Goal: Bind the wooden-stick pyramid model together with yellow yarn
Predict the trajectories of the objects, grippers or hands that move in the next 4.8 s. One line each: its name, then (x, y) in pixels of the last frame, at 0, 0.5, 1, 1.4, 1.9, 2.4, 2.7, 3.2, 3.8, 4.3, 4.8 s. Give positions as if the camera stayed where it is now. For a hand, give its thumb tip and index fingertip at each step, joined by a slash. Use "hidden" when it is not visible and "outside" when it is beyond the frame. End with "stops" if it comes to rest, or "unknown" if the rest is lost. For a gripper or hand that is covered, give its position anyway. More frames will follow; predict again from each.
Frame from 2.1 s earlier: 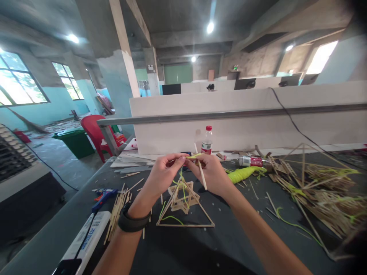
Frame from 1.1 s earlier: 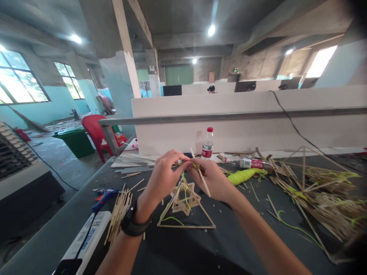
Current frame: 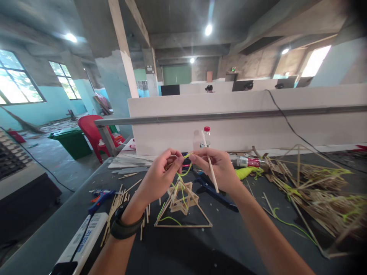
long wooden stick: (210, 161) (208, 160) (207, 163) (213, 169) (209, 167) (210, 165) (206, 166) (215, 176) (208, 167) (210, 166) (214, 168)
yellow yarn strand: (186, 157) (185, 159) (176, 162) (177, 163) (178, 161) (178, 162) (179, 164) (182, 168) (179, 165) (180, 166) (183, 162)
left hand: (184, 158)/(184, 161) (179, 154)/(179, 159) (188, 162)/(188, 164) (190, 167)/(189, 165) (186, 164)/(186, 163) (187, 165)/(186, 163) (189, 168)/(189, 163) (193, 170)/(194, 165) (189, 169)/(191, 161) (191, 170)/(193, 167) (188, 164)/(191, 164)
right hand: (191, 159)/(189, 159) (193, 158)/(194, 162) (193, 158)/(200, 169) (194, 155)/(198, 183) (188, 171)/(185, 159) (190, 166)/(189, 166) (191, 165)/(198, 174) (193, 155)/(199, 187) (188, 171)/(182, 158) (192, 166)/(188, 166) (196, 154)/(200, 175)

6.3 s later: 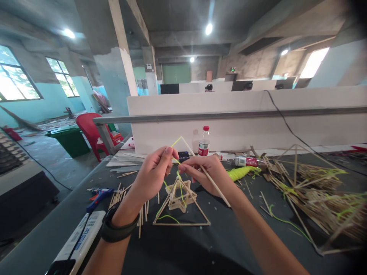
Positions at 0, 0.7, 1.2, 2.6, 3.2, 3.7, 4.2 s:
long wooden stick: (205, 170) (218, 160) (211, 162) (211, 164) (221, 159) (217, 165) (220, 161)
yellow yarn strand: (177, 160) (185, 158) (187, 160) stops
left hand: (171, 148)/(176, 160) (181, 154)/(187, 156) (189, 164)/(194, 171) (190, 160)/(189, 171) (187, 162)/(190, 169) (189, 165)/(195, 166) (189, 164)/(193, 167)
right hand: (181, 169)/(180, 172) (197, 157)/(194, 157) (195, 164)/(191, 163) (197, 166)/(193, 164) (203, 162)/(199, 157) (193, 162)/(191, 165) (197, 159)/(195, 159)

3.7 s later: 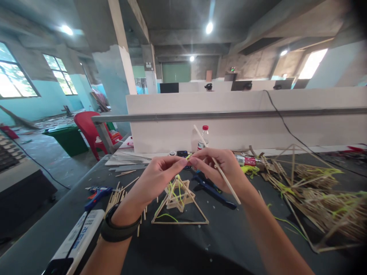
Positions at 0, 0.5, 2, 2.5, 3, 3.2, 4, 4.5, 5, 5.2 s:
yellow yarn strand: (189, 157) (189, 158) (190, 165) (190, 166) (190, 168) (190, 167) (187, 169) (188, 190) (190, 161) (189, 160)
left hand: (188, 164)/(194, 165) (188, 163)/(192, 166) (192, 169)/(193, 175) (190, 168)/(191, 175) (190, 172)/(190, 179) (190, 172)/(191, 179) (190, 173)/(195, 173) (192, 167)/(194, 177) (192, 164)/(193, 174) (192, 165)/(192, 174)
right hand: (192, 161)/(190, 164) (196, 158)/(194, 158) (194, 164)/(194, 169) (194, 172)/(187, 161) (193, 174)/(186, 166) (193, 177)/(185, 165) (193, 170)/(188, 169) (192, 167)/(186, 166) (195, 162)/(190, 162) (196, 162)/(192, 160)

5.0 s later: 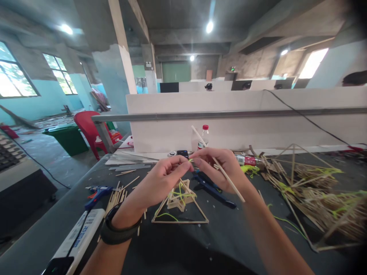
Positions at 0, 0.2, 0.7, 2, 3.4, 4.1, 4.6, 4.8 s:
long wooden stick: (217, 163) (220, 163) (219, 163) (217, 164) (209, 158) (198, 169) (210, 165) (209, 166)
yellow yarn strand: (190, 160) (190, 159) (190, 160) (190, 161) (185, 155) (179, 158) (186, 164) (185, 162)
left hand: (192, 163)/(193, 173) (193, 164)/(193, 174) (194, 170)/(196, 169) (194, 168)/(194, 176) (180, 152)/(180, 167) (166, 142)/(177, 143) (185, 163)/(180, 178) (188, 165)/(185, 175)
right hand: (196, 161)/(190, 161) (197, 162)/(192, 160) (195, 159)/(194, 161) (194, 160)/(194, 164) (195, 158)/(195, 159) (190, 169)/(189, 173) (192, 162)/(192, 168) (191, 160)/(192, 167)

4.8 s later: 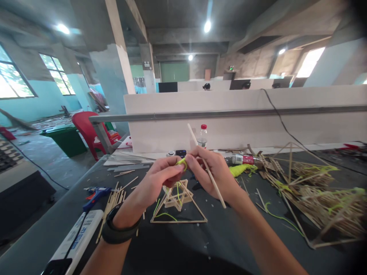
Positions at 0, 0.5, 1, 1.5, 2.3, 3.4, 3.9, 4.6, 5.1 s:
long wooden stick: (206, 165) (198, 167) (204, 164) (206, 165) (228, 148) (229, 157) (209, 168) (203, 181) (211, 165)
yellow yarn strand: (182, 161) (183, 160) (183, 160) (182, 160) (189, 152) (196, 165) (188, 166) (181, 161) (188, 165)
left hand: (185, 165)/(182, 174) (188, 162)/(189, 173) (192, 170)/(190, 162) (191, 165)/(190, 161) (172, 154)/(169, 167) (183, 161)/(186, 156) (195, 163)/(194, 161) (178, 150)/(182, 159) (186, 165)/(188, 177)
right hand: (187, 159)/(189, 167) (187, 156)/(193, 168) (192, 151)/(192, 165) (190, 151)/(193, 167) (216, 136)/(218, 151) (207, 147)/(209, 158) (195, 163)/(203, 173) (190, 170)/(195, 178) (192, 162)/(195, 169)

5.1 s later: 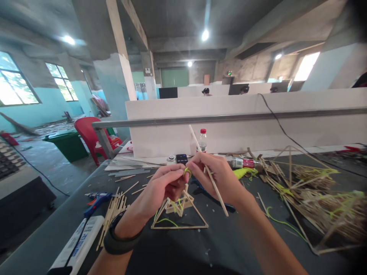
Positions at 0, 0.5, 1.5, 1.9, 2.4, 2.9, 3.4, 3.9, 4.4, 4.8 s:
long wooden stick: (208, 170) (196, 171) (197, 169) (203, 165) (199, 167) (195, 175) (200, 173) (203, 165) (202, 165) (202, 170)
yellow yarn strand: (186, 170) (182, 164) (179, 165) (181, 188) (172, 166) (178, 169) (175, 172) (180, 158) (184, 160) (189, 164)
left hand: (184, 169)/(186, 181) (186, 165)/(186, 176) (181, 167)/(184, 162) (181, 172)/(186, 164) (180, 166)/(178, 166) (180, 170)/(180, 173) (179, 162)/(179, 164) (177, 161)/(180, 163) (179, 160)/(180, 163) (182, 162)/(182, 169)
right hand: (190, 166)/(193, 173) (186, 162)/(189, 169) (184, 160)/(187, 173) (185, 155)/(192, 170) (183, 162)/(182, 163) (184, 168)/(186, 173) (182, 168)/(175, 161) (188, 157)/(185, 159) (187, 163)/(182, 152) (184, 167)/(179, 165)

